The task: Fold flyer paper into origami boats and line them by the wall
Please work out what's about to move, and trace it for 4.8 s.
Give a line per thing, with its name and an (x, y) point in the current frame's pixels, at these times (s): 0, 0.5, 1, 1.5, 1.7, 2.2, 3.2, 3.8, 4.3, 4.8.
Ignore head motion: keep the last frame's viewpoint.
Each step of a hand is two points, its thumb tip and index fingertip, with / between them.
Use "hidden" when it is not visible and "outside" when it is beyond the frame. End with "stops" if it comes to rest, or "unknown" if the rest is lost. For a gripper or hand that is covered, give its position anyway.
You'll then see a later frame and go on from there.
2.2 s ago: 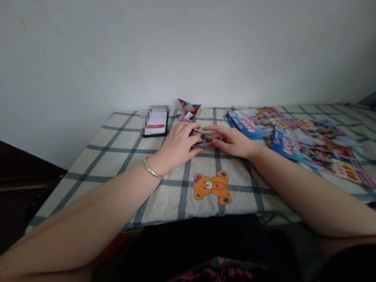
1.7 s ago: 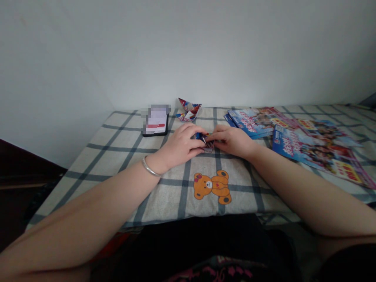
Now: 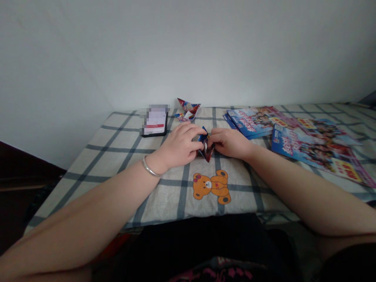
blue patterned origami boat: (206, 146) (205, 139) (205, 136) (206, 129) (213, 125) (210, 117) (206, 107) stops
left hand: (196, 148)/(201, 150) (202, 147)/(202, 143) (195, 135)/(195, 134) (185, 129)/(188, 126) (187, 132)/(190, 127) (193, 140)/(195, 135) (194, 140)/(197, 135) stops
right hand: (215, 144)/(208, 150) (217, 139)/(204, 140) (207, 149)/(211, 139) (216, 132)/(217, 131) (220, 126)/(220, 127) (218, 119)/(215, 121) (215, 114)/(217, 98) (234, 130)/(239, 122) (237, 127)/(244, 122) (239, 124)/(243, 126)

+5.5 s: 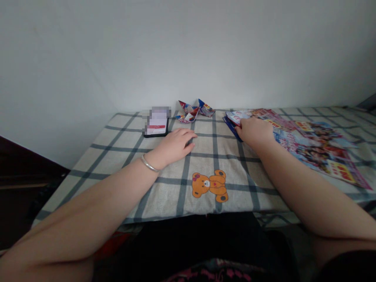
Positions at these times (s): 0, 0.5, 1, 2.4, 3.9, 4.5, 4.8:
colorful flyer with orange-red reverse side: (261, 118) (237, 124) (222, 128) (206, 152) (208, 151) stops
left hand: (194, 144)/(196, 138) (194, 144)/(197, 130) (199, 150)/(202, 147) (194, 145)/(194, 133) (194, 138)/(194, 138) (191, 142)/(199, 133) (193, 139)/(198, 130)
right hand: (233, 128)/(242, 126) (220, 139)/(226, 140) (214, 152)/(215, 153) (222, 168)/(222, 169) (216, 148)/(215, 146) (212, 143)/(215, 142) (215, 140)/(216, 136)

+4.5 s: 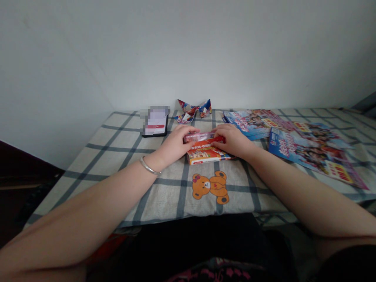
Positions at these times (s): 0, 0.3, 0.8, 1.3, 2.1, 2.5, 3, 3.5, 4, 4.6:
left hand: (191, 142)/(198, 133) (192, 139)/(197, 130) (195, 140)/(197, 131) (191, 135)/(194, 130) (192, 135)/(196, 131) (193, 135)/(194, 128) (193, 134)/(193, 132) (191, 137)/(192, 136) stops
right hand: (211, 143)/(214, 142) (215, 140)/(216, 137) (216, 135)/(215, 134) (216, 134)/(215, 130) (215, 130)/(219, 129) (215, 131)/(218, 128) (215, 130)/(218, 129) (216, 136)/(215, 134) (215, 139)/(213, 137) (214, 139)/(213, 138)

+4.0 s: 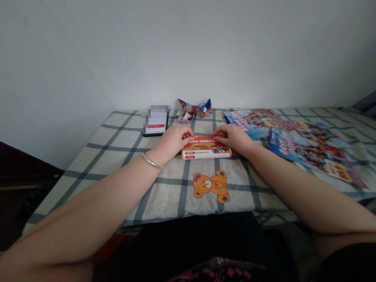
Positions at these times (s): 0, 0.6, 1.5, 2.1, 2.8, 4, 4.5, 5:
left hand: (191, 138)/(192, 139) (192, 138)/(192, 137) (196, 147)/(194, 143) (198, 149)/(194, 144) (206, 159)/(199, 144) (201, 163)/(198, 141) (194, 163)/(198, 143) (187, 164)/(196, 144)
right hand: (215, 138)/(214, 137) (215, 138)/(213, 137) (210, 148)/(212, 141) (211, 148)/(205, 146) (208, 160)/(205, 143) (213, 163)/(207, 143) (218, 163)/(211, 144) (221, 164)/(211, 144)

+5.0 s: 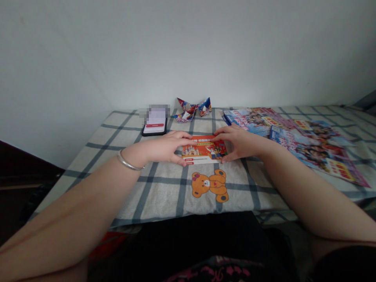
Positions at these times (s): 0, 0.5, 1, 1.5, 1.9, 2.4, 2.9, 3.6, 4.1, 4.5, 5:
colorful flyer with orange-red reverse side: (203, 150) (204, 149) (203, 140) (203, 133) (204, 133) (203, 131) (202, 129) (204, 131) (203, 132) (202, 130) (201, 128)
left hand: (187, 164)/(195, 144) (187, 162)/(197, 144) (194, 151)/(200, 146) (200, 141)/(197, 142) (200, 140)/(198, 142) (194, 136)/(191, 141) (192, 134)/(190, 138) (201, 139)/(200, 141) (195, 136)/(197, 139) (186, 134)/(188, 137) (178, 131)/(180, 133)
right hand: (221, 163)/(211, 143) (218, 163)/(207, 143) (215, 152)/(204, 147) (210, 141)/(207, 141) (211, 141)/(208, 142) (221, 134)/(217, 134) (219, 132)/(216, 129) (207, 140)/(207, 142) (211, 138)/(211, 140) (217, 133)/(216, 135) (220, 134)/(218, 134)

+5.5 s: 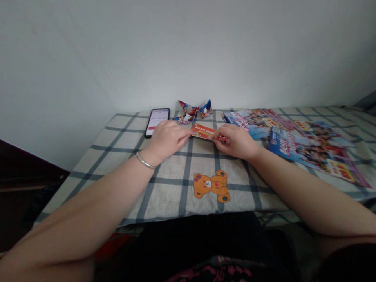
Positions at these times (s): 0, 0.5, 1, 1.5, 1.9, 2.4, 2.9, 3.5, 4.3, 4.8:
colorful flyer with orange-red reverse side: (203, 132) (202, 136) (203, 140) (209, 144) (209, 144) (209, 144) (208, 143) (209, 139) (212, 135) (208, 141)
left hand: (188, 135)/(190, 134) (185, 132)/(185, 134) (192, 136)/(193, 123) (197, 139)/(202, 131) (199, 135)/(203, 136) (201, 140)/(203, 136) (197, 137)/(198, 135) (197, 135)/(195, 131) (201, 142)/(196, 147) (197, 135)/(196, 132)
right hand: (216, 141)/(215, 141) (216, 144)/(211, 144) (210, 154)/(205, 153) (209, 142)/(213, 142) (211, 139)/(214, 139) (209, 139)/(213, 137) (210, 138)/(214, 139) (212, 133)/(213, 135) (218, 127)/(219, 130) (211, 133)/(214, 137)

